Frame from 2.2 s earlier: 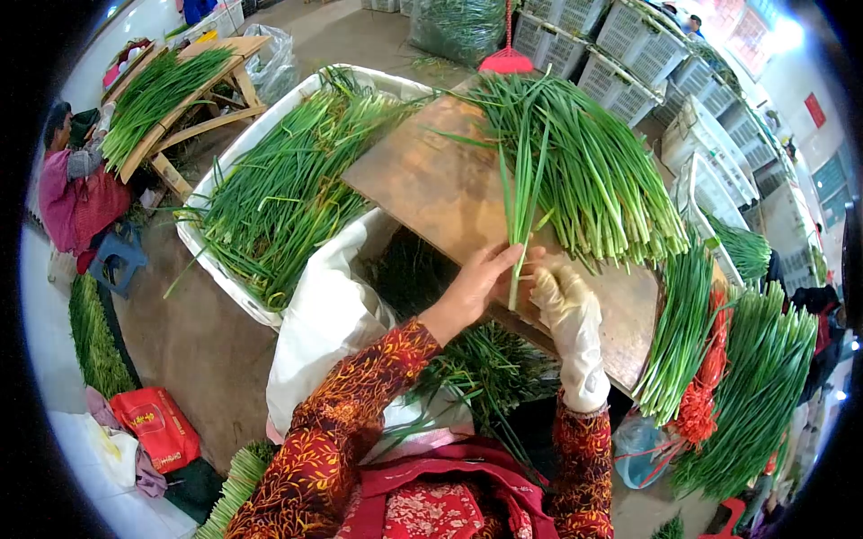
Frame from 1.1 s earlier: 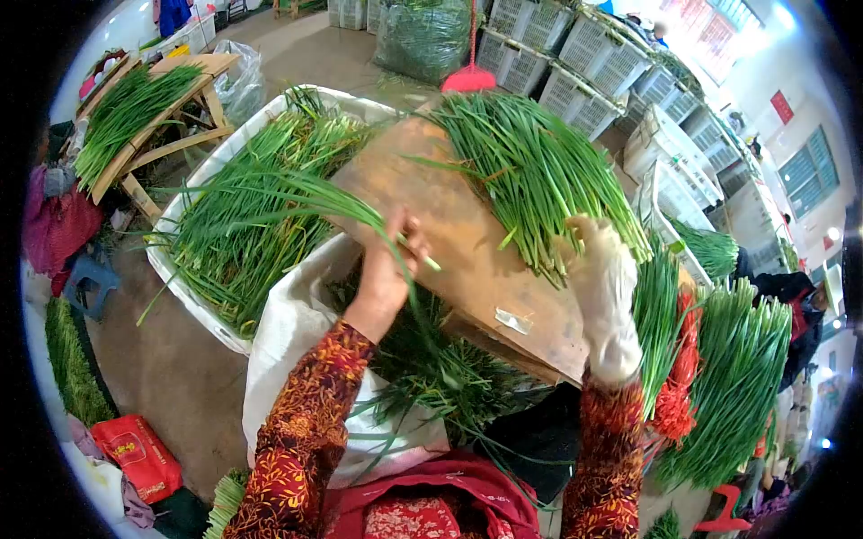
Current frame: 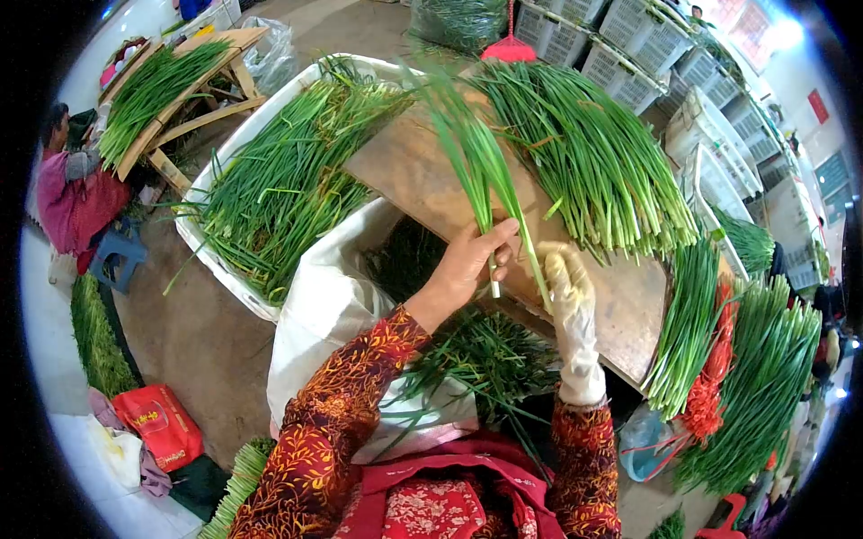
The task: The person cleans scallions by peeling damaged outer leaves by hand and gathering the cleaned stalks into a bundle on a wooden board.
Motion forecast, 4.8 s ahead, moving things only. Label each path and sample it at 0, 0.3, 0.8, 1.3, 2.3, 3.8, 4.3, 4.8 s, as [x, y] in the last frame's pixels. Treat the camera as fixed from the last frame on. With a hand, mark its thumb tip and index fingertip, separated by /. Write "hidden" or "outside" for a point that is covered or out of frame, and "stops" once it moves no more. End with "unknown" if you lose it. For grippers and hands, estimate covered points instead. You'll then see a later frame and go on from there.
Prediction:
bunch of scallions: [475, 175] [478, 174] [447, 169] [409, 149] [444, 157] [495, 196] [425, 203] [454, 188]
left hand: [513, 224]/[515, 227] [506, 233]/[507, 237] [477, 202]/[481, 205] [454, 169]/[444, 177] [496, 218]/[493, 204] [513, 227]/[523, 238] [478, 215]/[486, 207] [488, 221]/[492, 215]
right hand: [549, 258]/[539, 254] [529, 220]/[526, 216] [568, 279]/[561, 275] [510, 415]/[520, 376] [519, 258]/[498, 280] [538, 288]/[537, 286] [549, 253]/[549, 254] [516, 271]/[524, 268]

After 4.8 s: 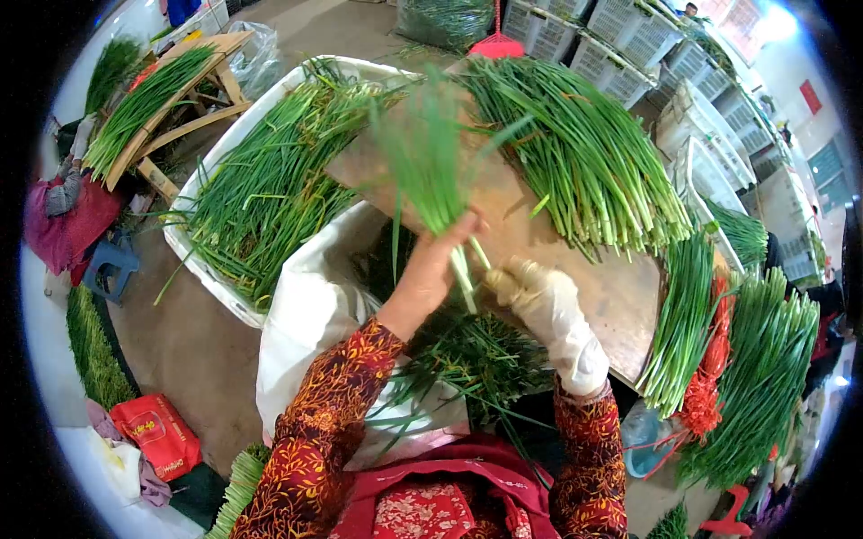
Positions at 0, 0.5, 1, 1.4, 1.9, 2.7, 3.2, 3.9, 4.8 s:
bunch of scallions: [434, 189] [425, 198] [448, 215] [441, 220] [445, 226] [458, 215] [450, 226] [408, 225] [454, 223]
left hand: [470, 221]/[474, 215] [466, 226]/[470, 226] [493, 253]/[493, 253] [490, 261]/[490, 255] [493, 273]/[489, 270] [477, 265]/[488, 273] [474, 268]/[483, 267] [472, 257]/[478, 247] [495, 266]/[495, 268]
right hand: [501, 272]/[510, 268] [539, 244]/[539, 242] [500, 282]/[499, 286] [510, 284]/[511, 277] [499, 279]/[503, 273] [454, 371]/[447, 361] [515, 260]/[524, 260] [542, 267]/[519, 281] [544, 317]/[528, 330]

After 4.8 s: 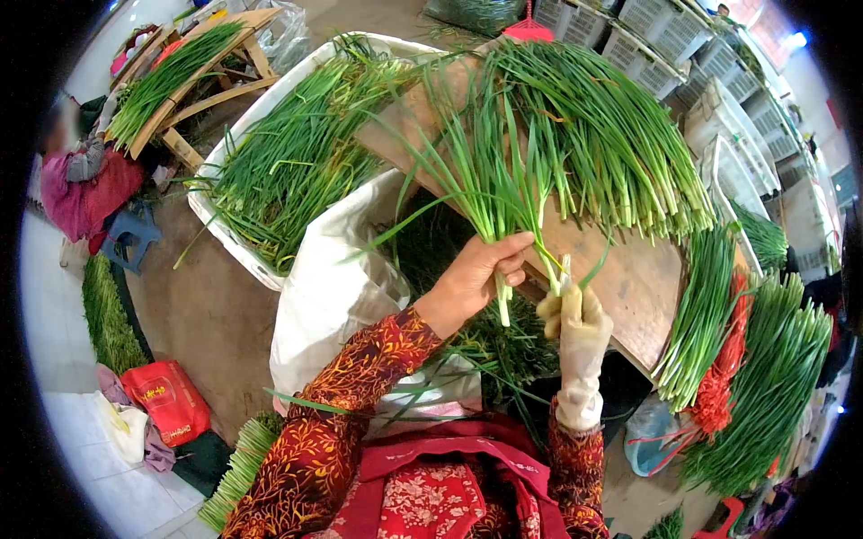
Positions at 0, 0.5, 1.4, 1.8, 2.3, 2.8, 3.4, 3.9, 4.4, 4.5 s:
bunch of scallions: [483, 189] [472, 178] [479, 218] [452, 227] [331, 158] [471, 220] [456, 219] [462, 225] [318, 165] [336, 153]
left hand: [522, 234]/[522, 236] [509, 228]/[512, 225] [510, 278]/[515, 282] [472, 292]/[475, 290] [373, 193]/[393, 181] [523, 264]/[522, 263] [501, 259]/[514, 254] [508, 272]/[520, 273] [403, 163]/[409, 145] [425, 159]/[437, 145]
right hand: [567, 289]/[550, 302] [532, 276]/[526, 283] [542, 270]/[527, 290] [722, 161]/[715, 159] [684, 263]/[669, 275] [510, 339]/[513, 332] [512, 371]/[517, 358] [530, 258]/[529, 256] [509, 370]/[508, 356] [551, 278]/[561, 266]

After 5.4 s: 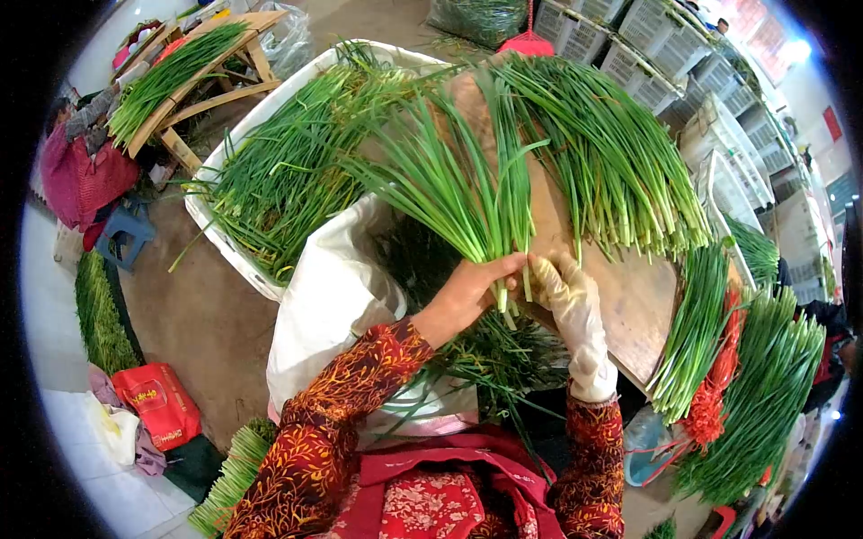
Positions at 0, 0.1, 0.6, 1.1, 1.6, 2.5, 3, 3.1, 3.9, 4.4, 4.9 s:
bunch of scallions: [465, 202] [472, 205] [403, 182] [426, 185] [456, 194] [440, 190] [438, 187] [461, 188] [465, 194] [462, 195] [477, 196]
left hand: [518, 258]/[528, 256] [518, 262]/[526, 258] [452, 208]/[471, 208] [489, 225]/[491, 221] [518, 251]/[520, 247] [510, 237]/[518, 241] [514, 250]/[516, 248] [521, 254]/[520, 252] [499, 240]/[514, 240] [509, 245]/[516, 245] [518, 260]/[522, 263]
right hand: [534, 265]/[526, 272] [534, 249]/[535, 249] [524, 339]/[519, 335] [531, 227]/[546, 230] [533, 268]/[535, 265] [535, 285]/[530, 278] [554, 297]/[568, 278] [536, 283]/[546, 267] [580, 264]/[591, 264] [530, 284]/[543, 283] [538, 271]/[537, 273]

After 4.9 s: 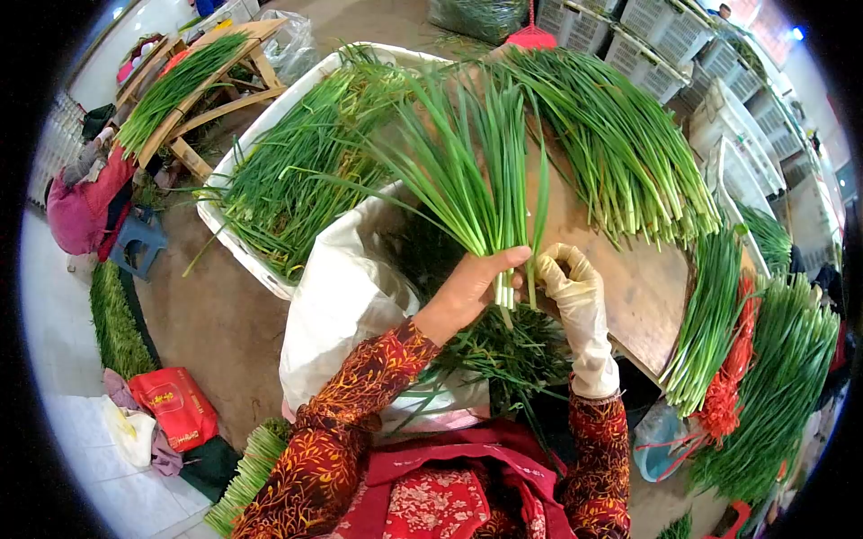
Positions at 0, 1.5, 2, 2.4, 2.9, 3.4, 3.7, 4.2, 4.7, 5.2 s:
bunch of scallions: [479, 189] [497, 215] [496, 214] [494, 218] [500, 220] [505, 250] [589, 282] [730, 320] [711, 331] [710, 325]
left hand: [522, 251]/[526, 254] [520, 265]/[553, 270] [528, 257]/[566, 261] [540, 270]/[565, 262] [545, 283]/[558, 275] [553, 349]/[564, 330] [605, 340]/[639, 275] [749, 295]/[727, 240] [707, 359]/[707, 357] [709, 358]/[725, 345]
right hand: [543, 260]/[542, 263] [561, 288]/[566, 275] [612, 386]/[605, 390] [530, 346]/[533, 358] [543, 340]/[541, 355] [528, 377]/[527, 371] [591, 440]/[570, 444] [694, 374]/[681, 374] [689, 407]/[673, 394] [701, 417]/[708, 404]

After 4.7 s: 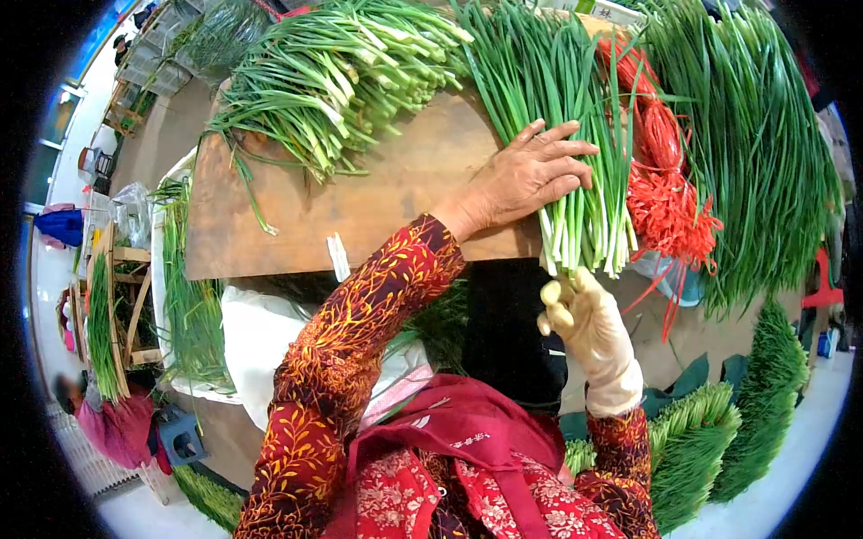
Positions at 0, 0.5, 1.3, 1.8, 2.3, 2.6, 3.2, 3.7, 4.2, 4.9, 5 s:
bunch of scallions: [556, 148] [537, 147] hidden hidden hidden hidden hidden hidden hidden hidden hidden
single scallion stalk: hidden hidden hidden [247, 226] [271, 241] [269, 245] [275, 234] [252, 252] [225, 283] [232, 264] [233, 255]
left hand: [577, 187]/[583, 180] [571, 187]/[587, 151] [288, 254]/[284, 229] [251, 258]/[268, 231] [276, 264]/[294, 243] [273, 264]/[296, 234] [287, 265]/[320, 235] [255, 284]/[280, 246] [220, 281]/[236, 259] [236, 275]/[253, 258] [243, 273]/[258, 260]
right hand: [587, 267]/[552, 264] [599, 283]/[600, 259] [315, 175]/[308, 154] [284, 280]/[290, 274] [291, 273]/[299, 273] [296, 280]/[306, 284] [302, 284]/[311, 281] [284, 292]/[293, 287] [305, 321]/[313, 322] [269, 292]/[280, 300] [277, 288]/[292, 295]

